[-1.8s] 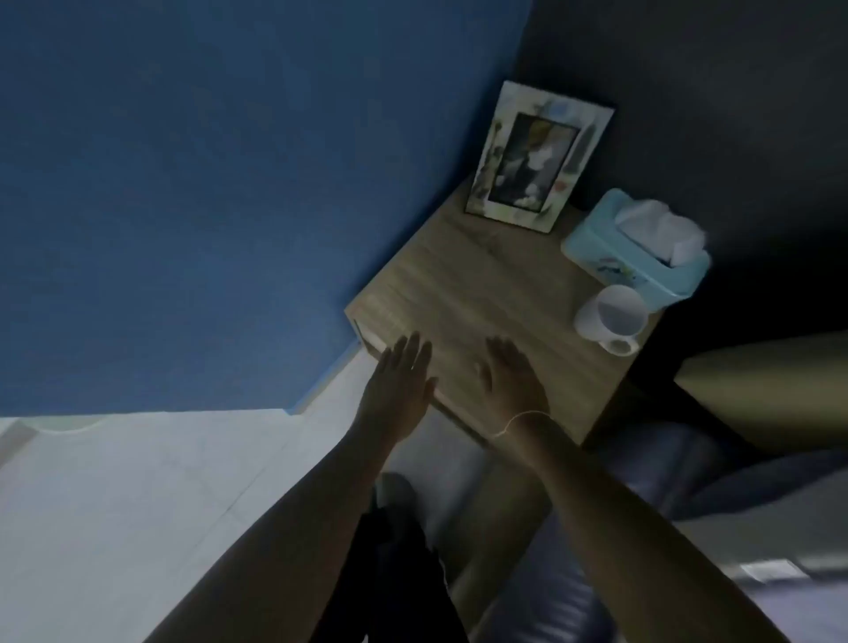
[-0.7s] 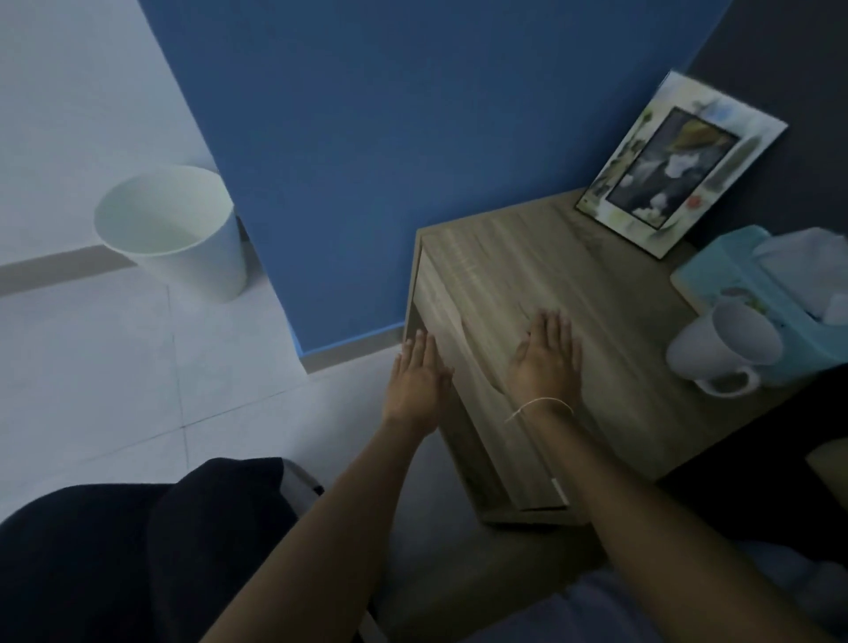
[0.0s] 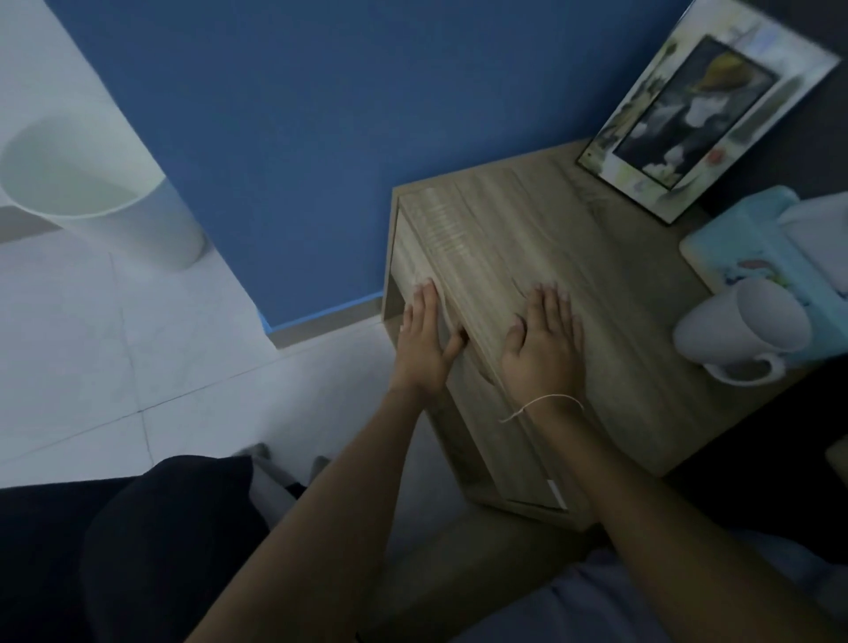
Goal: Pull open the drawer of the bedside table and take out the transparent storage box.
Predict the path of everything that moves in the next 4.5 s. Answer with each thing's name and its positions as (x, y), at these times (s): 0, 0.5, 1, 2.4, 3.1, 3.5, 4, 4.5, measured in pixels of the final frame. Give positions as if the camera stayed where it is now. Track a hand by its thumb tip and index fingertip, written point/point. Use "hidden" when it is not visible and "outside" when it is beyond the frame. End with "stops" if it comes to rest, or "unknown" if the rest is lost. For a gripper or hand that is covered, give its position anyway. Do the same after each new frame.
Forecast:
wooden drawer: (474, 384) (442, 383) (420, 396) (409, 400) (398, 391) stops
transparent storage box with blue handle: hidden (338, 450) (338, 450) (338, 450) (338, 450) (338, 450) (360, 407) (349, 375)
left hand: (463, 326)/(425, 282) (409, 340)/(375, 285) (315, 358)/(312, 306) (304, 358)/(282, 304) (331, 357)/(308, 303) (356, 336)/(338, 286) (389, 324)/(351, 290) (386, 266)/(337, 235)
right hand: (520, 321)/(541, 289) (515, 317)/(536, 287) (508, 318)/(529, 286) (510, 315)/(522, 286) (356, 439)/(391, 348) (354, 439)/(393, 352) (358, 472)/(422, 373) (349, 438)/(424, 330)

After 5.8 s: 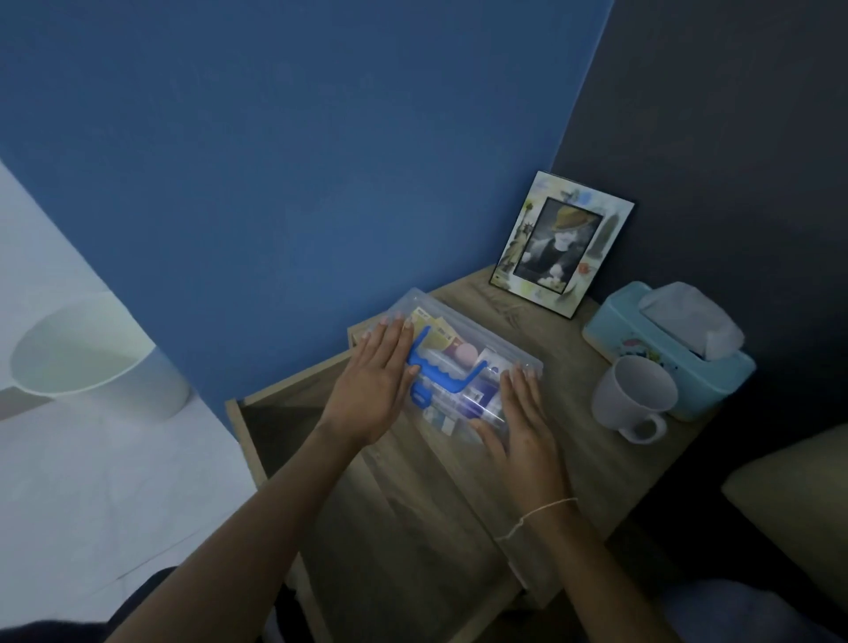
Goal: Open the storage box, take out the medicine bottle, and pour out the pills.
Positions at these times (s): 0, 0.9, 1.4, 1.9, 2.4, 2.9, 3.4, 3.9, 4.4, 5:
transparent storage box with blue handle: (454, 369) (455, 319) (456, 321) (450, 320) (449, 321) (450, 318) (450, 320) (449, 319) (450, 321) (463, 324)
left hand: (412, 364)/(404, 321) (423, 318)/(414, 283) (423, 319)/(414, 285) (405, 337)/(406, 295) (408, 337)/(397, 301) (430, 331)/(431, 350) (429, 334)/(428, 344) (434, 334)/(427, 345) (388, 349)/(372, 309) (401, 292)/(401, 241)
right hand: (470, 417)/(507, 367) (481, 357)/(508, 315) (483, 360)/(507, 317) (472, 344)/(488, 309) (471, 349)/(492, 311) (475, 355)/(502, 312) (474, 355)/(502, 312) (474, 355)/(502, 312) (480, 352)/(516, 320) (543, 295)/(566, 282)

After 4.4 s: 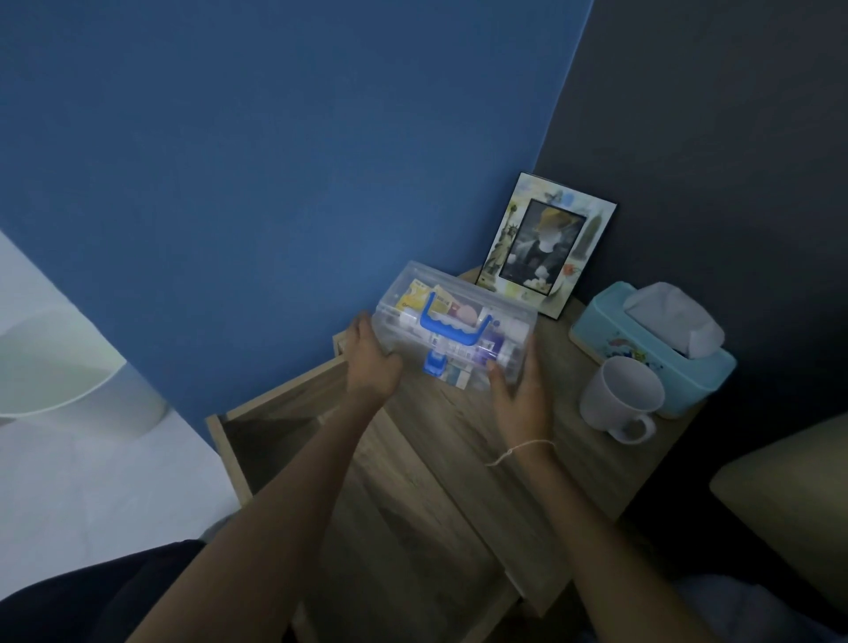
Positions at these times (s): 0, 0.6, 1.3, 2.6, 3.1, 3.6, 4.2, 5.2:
small clear pill bottle: hidden (467, 330) (467, 330) (467, 330) (467, 327) (462, 318) (443, 407) (467, 469)
pink bottle cap: (466, 314) (466, 314) (466, 314) (466, 314) (477, 325) (471, 313) (456, 408) (477, 480)
left hand: (391, 357)/(372, 316) (404, 298)/(401, 245) (417, 297)/(405, 273) (476, 323)/(476, 311) (479, 334)/(469, 305) (474, 322)/(467, 310) (459, 416)/(458, 388) (483, 475)/(475, 437)
right hand: (488, 358)/(522, 324) (549, 298)/(570, 284) (508, 302)/(544, 292) (489, 437)/(518, 408) (486, 436)/(519, 409) (485, 437)/(518, 409) (498, 440)/(491, 430) (479, 463)/(453, 474)

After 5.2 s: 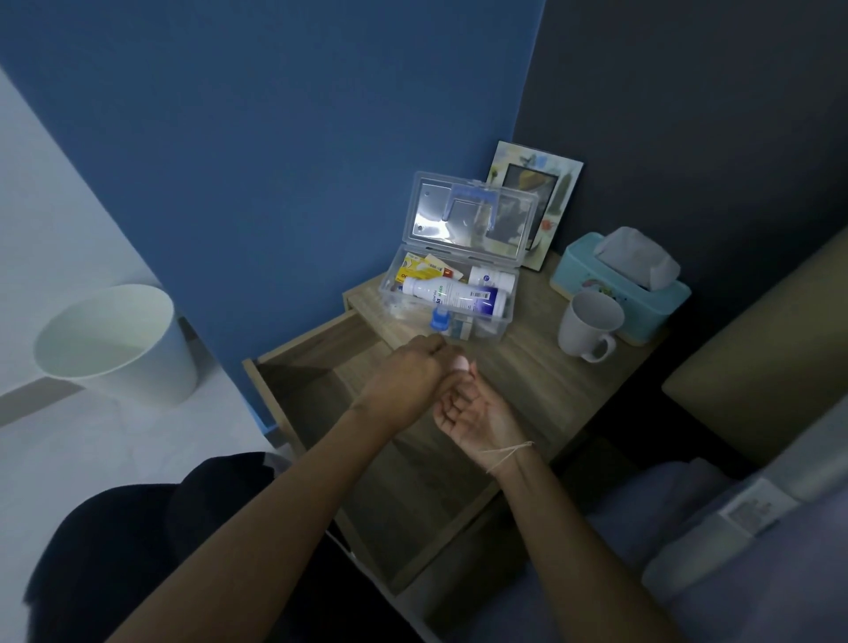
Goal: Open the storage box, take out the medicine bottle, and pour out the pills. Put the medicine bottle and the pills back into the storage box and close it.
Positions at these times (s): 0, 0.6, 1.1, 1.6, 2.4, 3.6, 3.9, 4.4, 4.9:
small clear pill bottle: (456, 373) (464, 368) (476, 361) (490, 365) (497, 381) (501, 391) stops
pink bottle cap: (458, 363) (466, 359) (478, 354) (493, 355) (480, 347) (474, 385) stops
left hand: (466, 368)/(460, 346) (479, 370)/(481, 334) (487, 358)/(473, 346) (502, 354)/(481, 353) (492, 345)/(475, 344) (474, 397)/(479, 374) (470, 403)/(479, 374) (480, 383)/(482, 347) (508, 360)/(508, 313)
right hand: (465, 365)/(444, 374) (473, 368)/(457, 363) (485, 365)/(466, 355) (498, 369)/(482, 350) (482, 392)/(488, 367) (487, 394)/(501, 372) (489, 393)/(502, 371) (521, 378)/(542, 358) (589, 336)/(603, 340)

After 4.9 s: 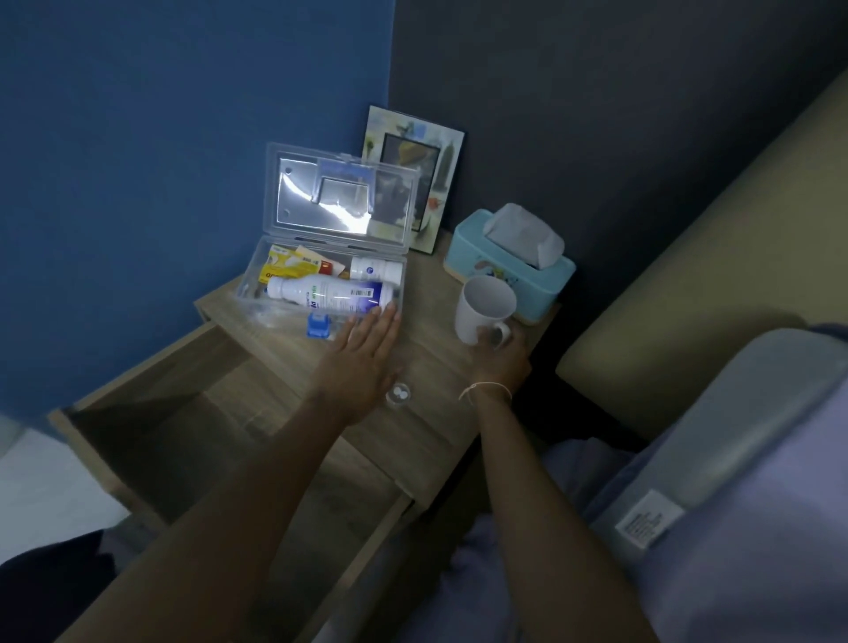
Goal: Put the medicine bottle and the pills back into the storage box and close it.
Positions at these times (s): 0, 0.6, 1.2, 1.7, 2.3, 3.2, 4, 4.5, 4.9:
white mug: (485, 310) (461, 347) (445, 380) (442, 385) (432, 385) stops
left hand: (400, 365)/(395, 312) (380, 380)/(382, 324) (360, 419)/(357, 360) (354, 398)/(347, 349) (287, 242)/(258, 203) (203, 195)/(257, 216) (263, 264)/(262, 257) (316, 330)/(299, 274) (310, 343)/(298, 284)
right hand: (483, 326)/(498, 328) (461, 369)/(468, 379) (448, 409)/(456, 419) (426, 389)/(457, 364) (379, 216)/(415, 200) (395, 219)/(382, 223) (350, 309)/(382, 240) (351, 311)/(380, 241) (357, 318)/(383, 247)

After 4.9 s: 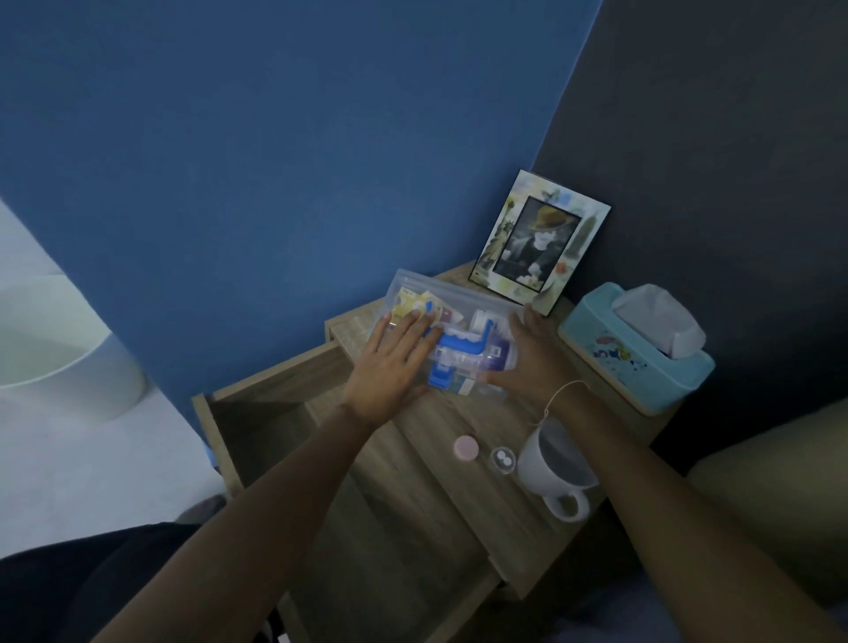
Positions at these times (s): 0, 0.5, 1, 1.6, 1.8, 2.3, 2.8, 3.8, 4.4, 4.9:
left hand: (428, 386)/(432, 327) (440, 363)/(435, 326) (450, 359)/(435, 330) (426, 366)/(431, 322) (426, 375)/(425, 326) (425, 363)/(424, 323) (439, 369)/(426, 325) (419, 372)/(412, 316) (412, 327)/(381, 285) (386, 293)/(384, 289)
right hand: (477, 371)/(514, 306) (482, 389)/(519, 313) (484, 390)/(518, 315) (459, 368)/(511, 319) (445, 369)/(514, 315) (446, 362)/(512, 313) (448, 362)/(509, 315) (449, 365)/(508, 314) (492, 326)/(536, 316) (509, 330)/(512, 341)

